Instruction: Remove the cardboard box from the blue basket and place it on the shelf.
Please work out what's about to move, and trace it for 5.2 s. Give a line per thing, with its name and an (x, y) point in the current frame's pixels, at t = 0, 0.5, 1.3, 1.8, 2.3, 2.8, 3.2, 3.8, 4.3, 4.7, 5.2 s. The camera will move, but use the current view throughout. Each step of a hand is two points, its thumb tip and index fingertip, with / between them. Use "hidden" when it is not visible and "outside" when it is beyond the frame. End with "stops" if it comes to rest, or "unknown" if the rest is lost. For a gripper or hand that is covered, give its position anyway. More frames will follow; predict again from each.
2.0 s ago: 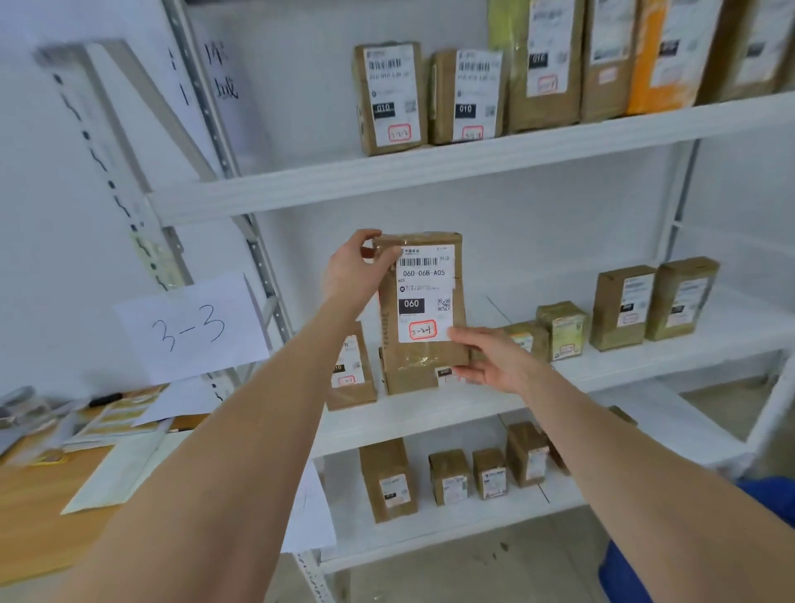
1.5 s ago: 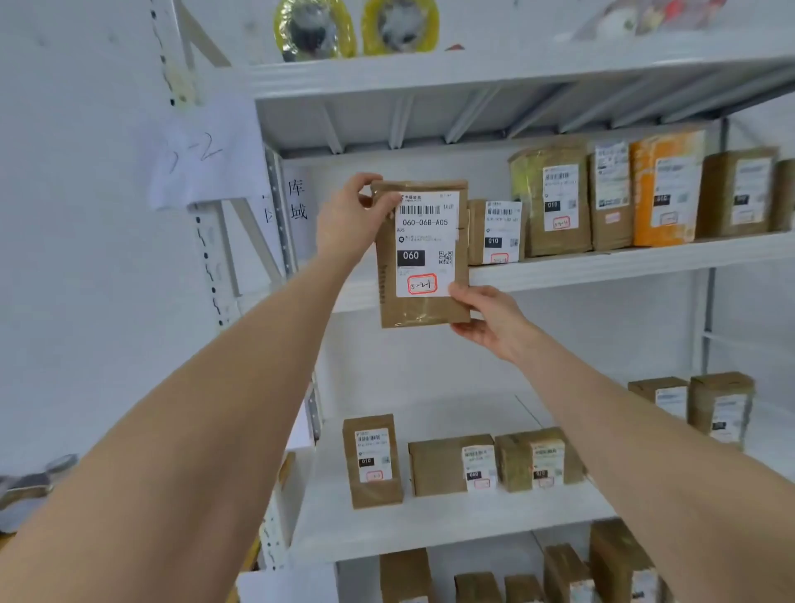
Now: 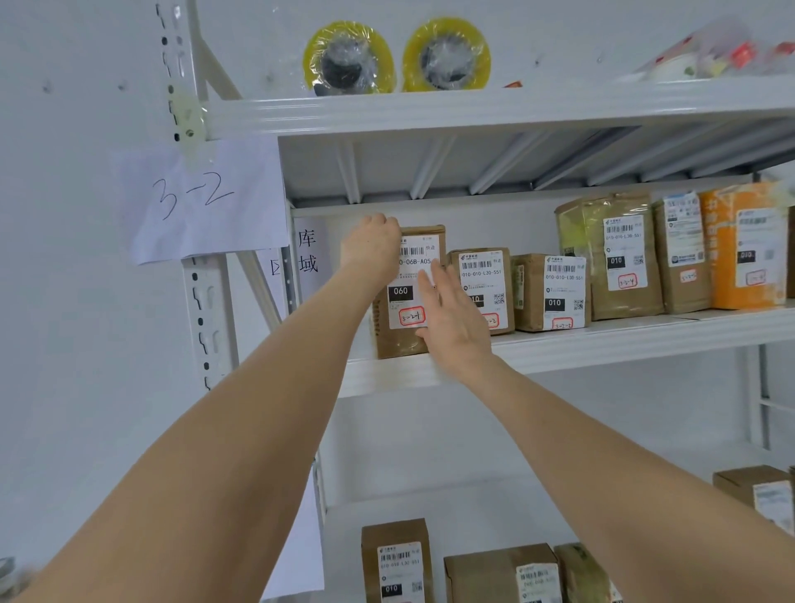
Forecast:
left hand: (382, 248)/(387, 222) (390, 249)/(396, 225) (389, 258)/(396, 229) (401, 265)/(409, 226) (645, 469)/(657, 425) outside outside outside outside outside outside
right hand: (431, 321)/(426, 263) (413, 311)/(409, 276) (420, 320)/(412, 284) (462, 328)/(450, 279) (708, 512)/(694, 456) outside outside outside outside outside outside

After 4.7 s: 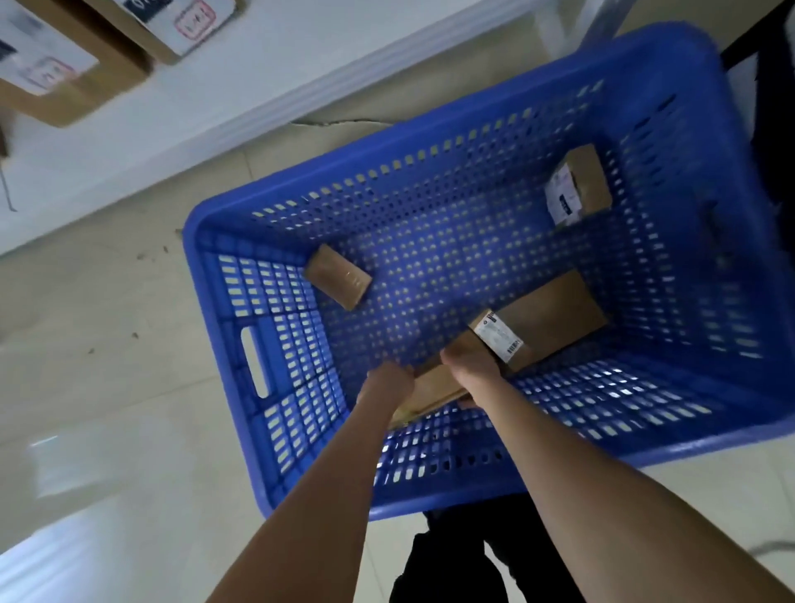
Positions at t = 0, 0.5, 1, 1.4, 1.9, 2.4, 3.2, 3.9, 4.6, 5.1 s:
slim taped cardboard box with 010 label: (429, 389) (393, 263) hidden hidden hidden hidden hidden outside outside outside
left hand: (401, 371)/(393, 374) (315, 258)/(296, 268) unknown
right hand: (442, 349)/(458, 370) (421, 257)/(460, 230) unknown

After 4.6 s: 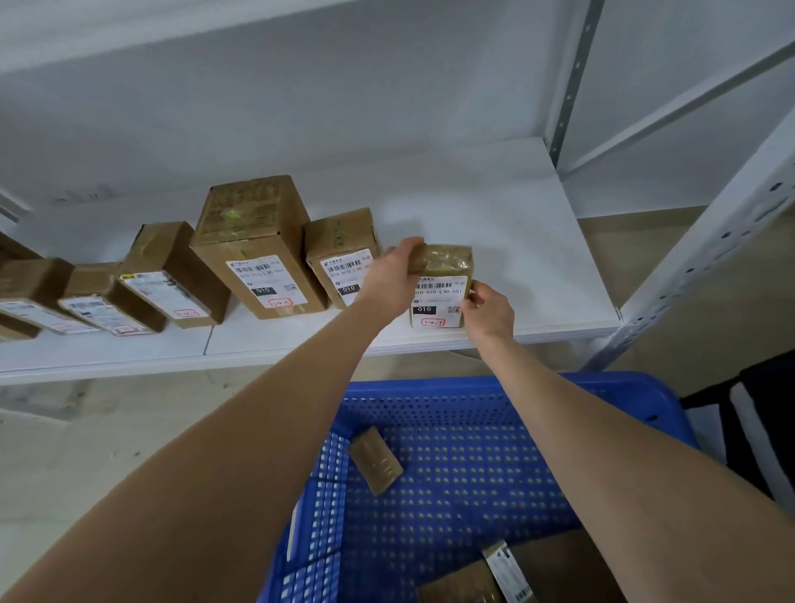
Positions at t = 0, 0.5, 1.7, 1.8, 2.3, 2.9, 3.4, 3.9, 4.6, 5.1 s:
thick taped cardboard box with 010 label: (458, 586) (458, 586) (458, 586) (458, 586) (458, 586) (458, 586) outside (419, 493) (328, 316) hidden
left hand: (408, 274)/(417, 238) (397, 295)/(412, 244) (396, 289)/(411, 231) (396, 296)/(410, 232) (402, 392)/(413, 325) (435, 564)/(424, 553) (425, 582)/(415, 580) (394, 466)/(385, 486) (257, 326)/(218, 269) unknown
right hand: (469, 299)/(461, 283) (445, 286)/(430, 245) (456, 286)/(451, 221) (456, 294)/(459, 224) (459, 368)/(446, 315) (487, 569)/(505, 525) outside/(443, 549) (430, 532)/(419, 467) (413, 232)/(490, 242) unknown

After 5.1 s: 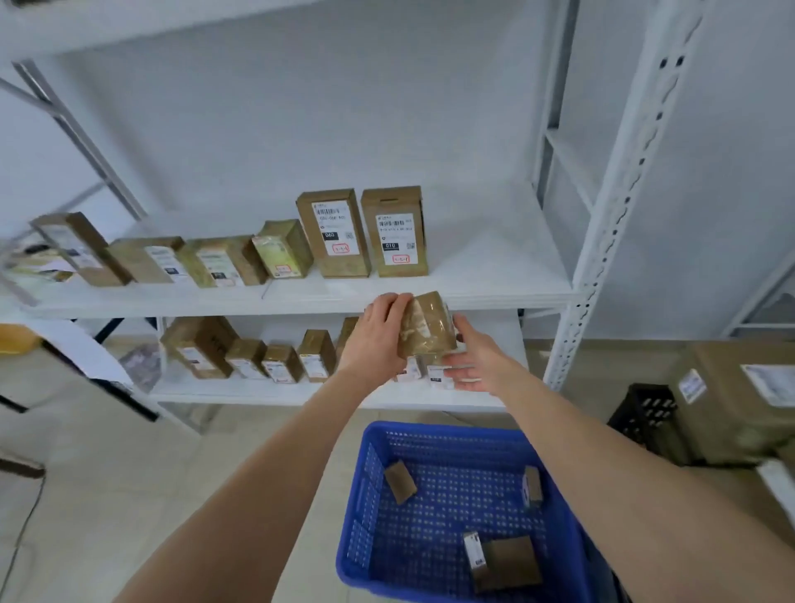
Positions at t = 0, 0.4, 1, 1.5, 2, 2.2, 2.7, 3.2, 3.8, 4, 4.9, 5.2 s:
thick taped cardboard box with 010 label: (426, 326) (451, 315) (419, 308) (413, 309) (434, 317) (453, 333) (462, 302) (510, 231) (516, 239) (514, 239) (515, 232) (516, 231)
left hand: (411, 356)/(407, 294) (430, 356)/(433, 288) (393, 266)/(368, 264) (397, 269)/(380, 248) (404, 298)/(400, 256) (422, 316)/(415, 276) (435, 286)/(427, 259) (482, 218)/(483, 203) (490, 233)/(493, 221) (487, 238)/(490, 225) (494, 247)/(502, 214) (498, 244)/(503, 211)
right hand: (456, 312)/(442, 345) (459, 291)/(454, 314) (447, 326)/(438, 312) (437, 331)/(438, 328) (452, 354)/(455, 344) (471, 364)/(473, 357) (480, 338)/(483, 328) (529, 272)/(532, 246) (537, 274)/(532, 252) (527, 271)/(531, 255) (519, 240)/(521, 205) (520, 231)/(522, 203)

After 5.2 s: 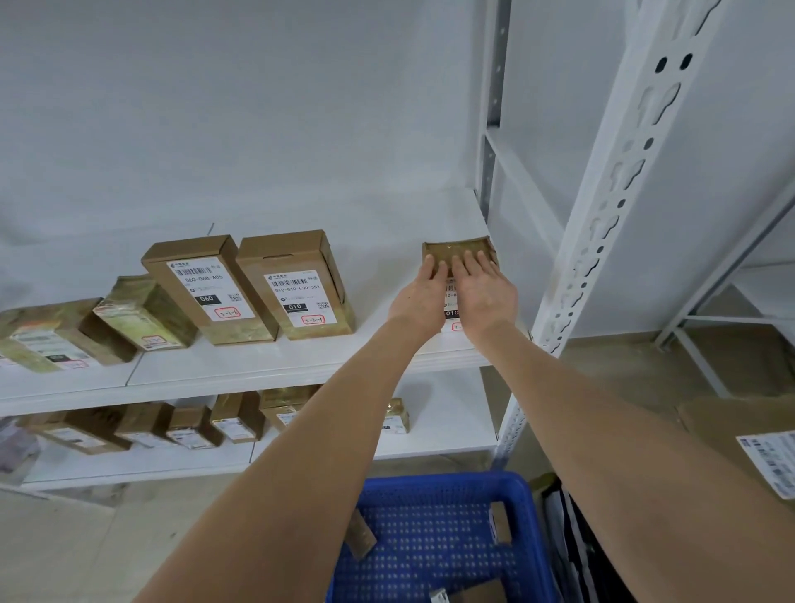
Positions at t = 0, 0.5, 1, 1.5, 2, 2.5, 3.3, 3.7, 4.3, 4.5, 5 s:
thick taped cardboard box with 010 label: (457, 281) (462, 261) stops
small cardboard box with barcode label: (360, 535) (360, 535) (360, 535) (360, 535) (360, 535) (360, 535) (359, 537) (316, 510) (247, 493) (244, 453) (229, 477)
left hand: (435, 301)/(438, 255) (444, 281)/(444, 236) (436, 281)/(440, 238) (350, 374)/(356, 327) (327, 504)/(335, 460) (346, 567)/(346, 549) (366, 551)/(363, 554) (339, 530)/(332, 530) (224, 488)/(237, 482) (189, 476)/(199, 460) (164, 489)/(186, 473)
right hand: (462, 283)/(462, 244) (462, 273)/(468, 229) (461, 280)/(462, 228) (403, 353)/(386, 301) (370, 494)/(355, 451) (370, 556)/(377, 527) (363, 557)/(374, 548) (322, 550)/(321, 535) (272, 470)/(281, 455) (272, 459)/(281, 450) (263, 457)/(258, 448)

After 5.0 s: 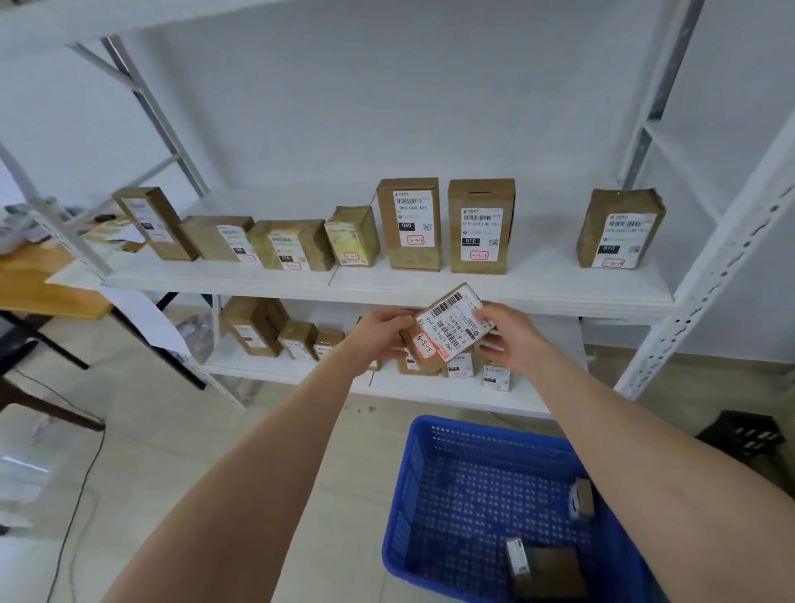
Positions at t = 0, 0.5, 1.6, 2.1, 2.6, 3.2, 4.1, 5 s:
small cardboard box with barcode label: (445, 327) (374, 367) (470, 326) (522, 300) (547, 270) (570, 258) (569, 260) (564, 246)
left hand: (409, 321)/(415, 320) (363, 315)/(365, 308) (451, 307)/(448, 280) (503, 288)/(506, 256) (529, 252)/(534, 226) (556, 246)/(563, 219) (557, 243)/(571, 225) (552, 231)/(563, 215)
right hand: (473, 317)/(468, 311) (388, 348)/(387, 348) (481, 330)/(485, 325) (537, 305)/(538, 298) (561, 276)/(562, 268) (586, 263)/(581, 255) (588, 255)/(582, 230) (586, 230)/(580, 220)

